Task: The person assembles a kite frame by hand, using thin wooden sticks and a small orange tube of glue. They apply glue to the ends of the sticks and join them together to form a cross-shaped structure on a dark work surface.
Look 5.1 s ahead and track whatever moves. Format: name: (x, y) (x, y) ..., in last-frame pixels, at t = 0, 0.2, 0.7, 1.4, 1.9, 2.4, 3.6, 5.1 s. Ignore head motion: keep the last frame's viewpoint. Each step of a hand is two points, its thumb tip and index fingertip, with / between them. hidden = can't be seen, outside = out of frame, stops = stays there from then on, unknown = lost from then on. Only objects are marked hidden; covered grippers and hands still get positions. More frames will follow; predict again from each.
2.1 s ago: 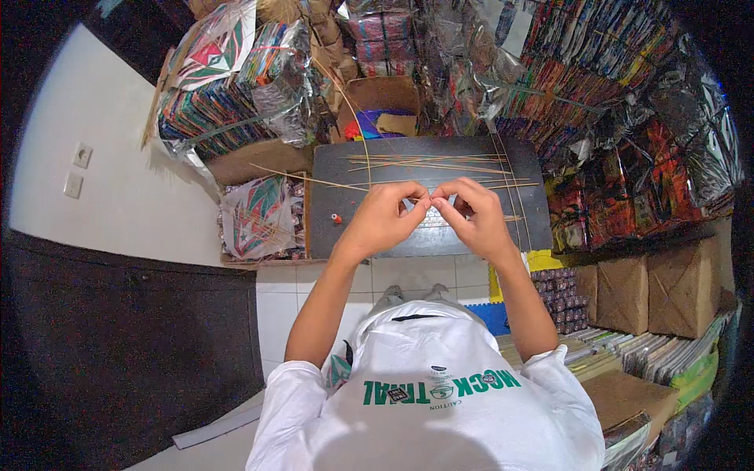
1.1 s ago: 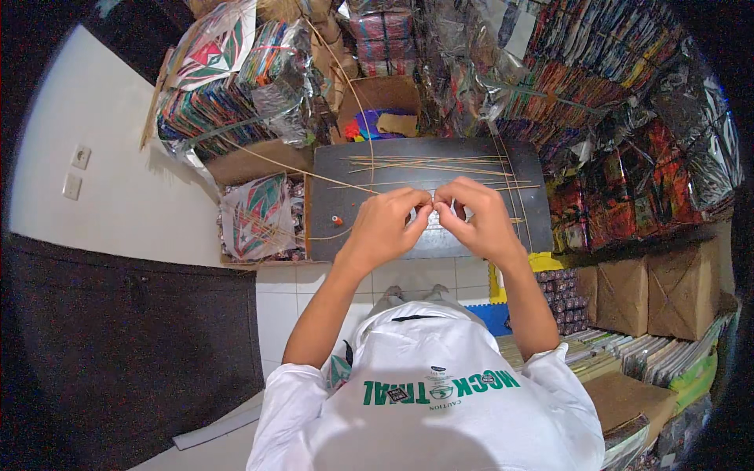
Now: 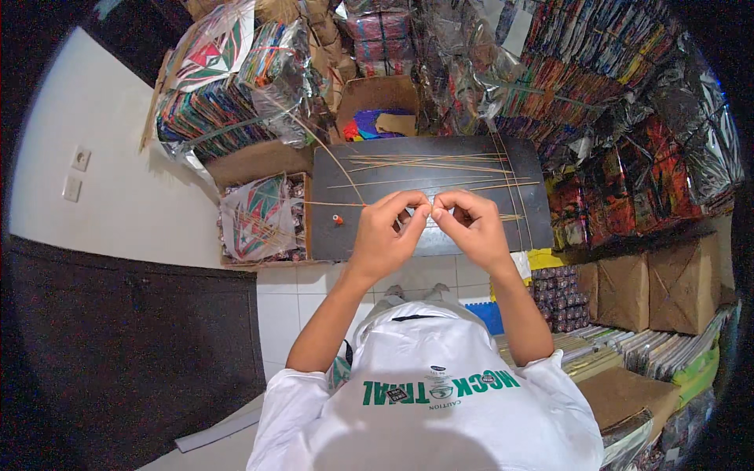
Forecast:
cross-shaped wooden stick kite frame: (365, 206) (361, 206) (363, 215) (363, 218) (368, 223) (375, 227) (374, 223) (367, 227)
left hand: (426, 210)/(424, 203) (424, 212)/(422, 205) (421, 214)/(419, 208) (417, 214)/(419, 205) (427, 219)/(427, 210) (435, 227)/(436, 220) (425, 226)/(429, 220) (422, 234)/(426, 220)
right hand: (436, 214)/(435, 207) (436, 216)/(439, 209) (432, 217)/(434, 213) (437, 220)/(435, 220) (436, 219)/(432, 217) (444, 223)/(442, 229) (441, 228)/(440, 234) (435, 228)/(434, 236)

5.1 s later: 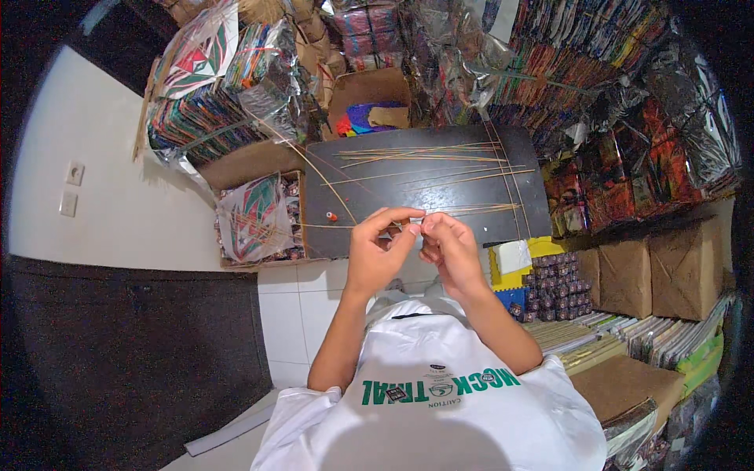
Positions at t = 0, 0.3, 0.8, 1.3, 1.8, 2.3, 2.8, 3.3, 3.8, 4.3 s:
cross-shaped wooden stick kite frame: (357, 225) (358, 225) (362, 221) (394, 220) (423, 227) (375, 252) (297, 247) (259, 224) (237, 223) (234, 219)
left hand: (413, 229)/(417, 214) (418, 229)/(424, 218) (414, 225)/(417, 217) (435, 236)/(435, 202) (333, 237)/(335, 232) (271, 265)/(264, 257) (232, 248)/(228, 242) (230, 268)/(235, 266) (261, 308)/(260, 305) (275, 262)/(274, 257)
right hand: (427, 223)/(425, 230) (427, 224)/(425, 232) (431, 222)/(426, 223) (441, 232)/(440, 236) (465, 232)/(466, 238) (430, 244)/(434, 248) (362, 244)/(369, 249) (318, 227)/(320, 235) (272, 218)/(275, 221) (306, 225)/(304, 229)

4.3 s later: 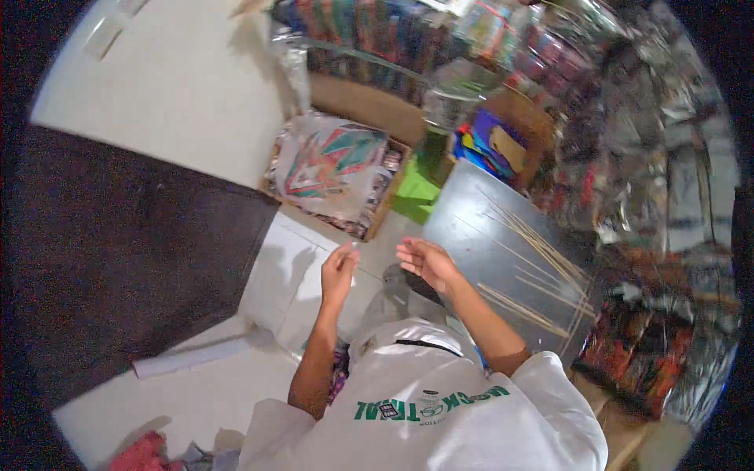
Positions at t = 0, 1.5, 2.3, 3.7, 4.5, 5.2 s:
small orange thread spool: hidden (545, 347) (474, 321) (521, 372) (476, 335) (467, 318)
left hand: (353, 255)/(351, 245) (546, 351)/(553, 333) (471, 326)/(474, 311) (519, 371)/(524, 363) (480, 344)/(482, 332) (471, 327)/(474, 315)
right hand: (413, 243)/(404, 240) (547, 356)/(550, 342) (533, 360)/(532, 358) (534, 371)/(519, 361) (523, 360)/(527, 351) (545, 370)/(539, 369)

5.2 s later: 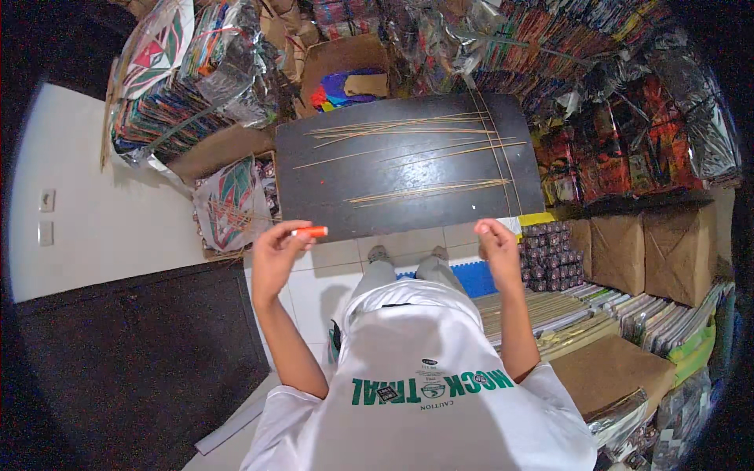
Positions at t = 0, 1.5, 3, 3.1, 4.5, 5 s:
small orange thread spool: (310, 232) (384, 239) (385, 242) (388, 241) (190, 230) (392, 236)
left hand: (308, 235)/(310, 225) (380, 240)/(386, 231) (384, 247)/(391, 231) (386, 247)/(392, 231) (198, 232)/(197, 219) (388, 241)/(389, 218)
right hand: (479, 229)/(473, 233) (432, 242)/(421, 222) (406, 250)/(400, 248) (405, 250)/(400, 248) (466, 244)/(462, 243) (410, 235)/(392, 219)

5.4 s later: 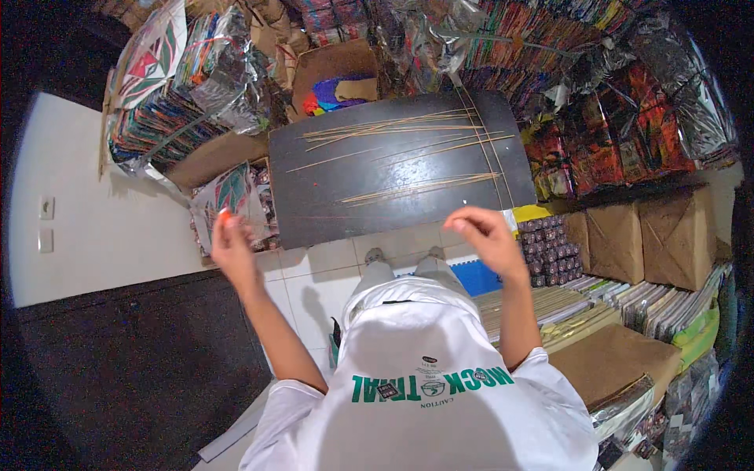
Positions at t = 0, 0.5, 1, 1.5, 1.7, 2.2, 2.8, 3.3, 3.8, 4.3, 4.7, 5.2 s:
small orange thread spool: (224, 219) (193, 277) (285, 213) (363, 211) (392, 259) (402, 269) (222, 215) (210, 241) (363, 225) (363, 228) (360, 232) (366, 228)
left hand: (231, 221)/(230, 213) (196, 275)/(195, 269) (293, 220)/(287, 203) (368, 224)/(367, 194) (391, 266)/(385, 199) (401, 274)/(390, 202) (228, 217)/(226, 206) (215, 241)/(209, 234) (372, 234)/(366, 205) (375, 234)/(366, 220) (370, 237)/(373, 229) (374, 232)/(375, 224)
right hand: (454, 224)/(447, 228) (499, 213)/(497, 215) (436, 215)/(428, 197) (398, 241)/(389, 243) (405, 238)/(402, 240) (412, 249)/(409, 250) (440, 237)/(433, 237) (477, 233)/(473, 228) (382, 238)/(365, 230) (383, 252)/(382, 267) stops

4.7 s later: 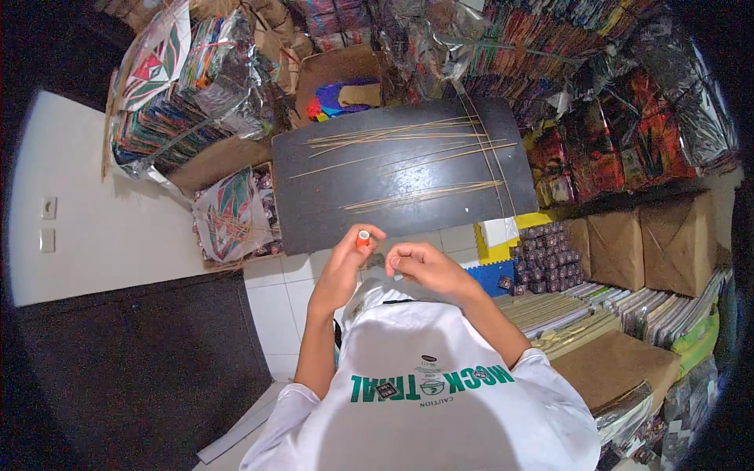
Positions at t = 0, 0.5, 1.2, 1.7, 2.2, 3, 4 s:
small orange thread spool: (364, 240) (371, 235) (381, 216) (379, 198) (382, 211) (309, 219) (300, 213)
left hand: (374, 246)/(377, 238) (378, 241)/(379, 232) (390, 224)/(387, 227) (387, 205)/(379, 209) (389, 218)/(381, 219) (318, 220)/(321, 221) (310, 219)/(299, 201)
right hand: (389, 262)/(388, 274) (389, 258)/(387, 270) (411, 227)/(403, 245) (397, 211)/(394, 206) (397, 223)/(416, 227) (393, 230)/(420, 236) unknown

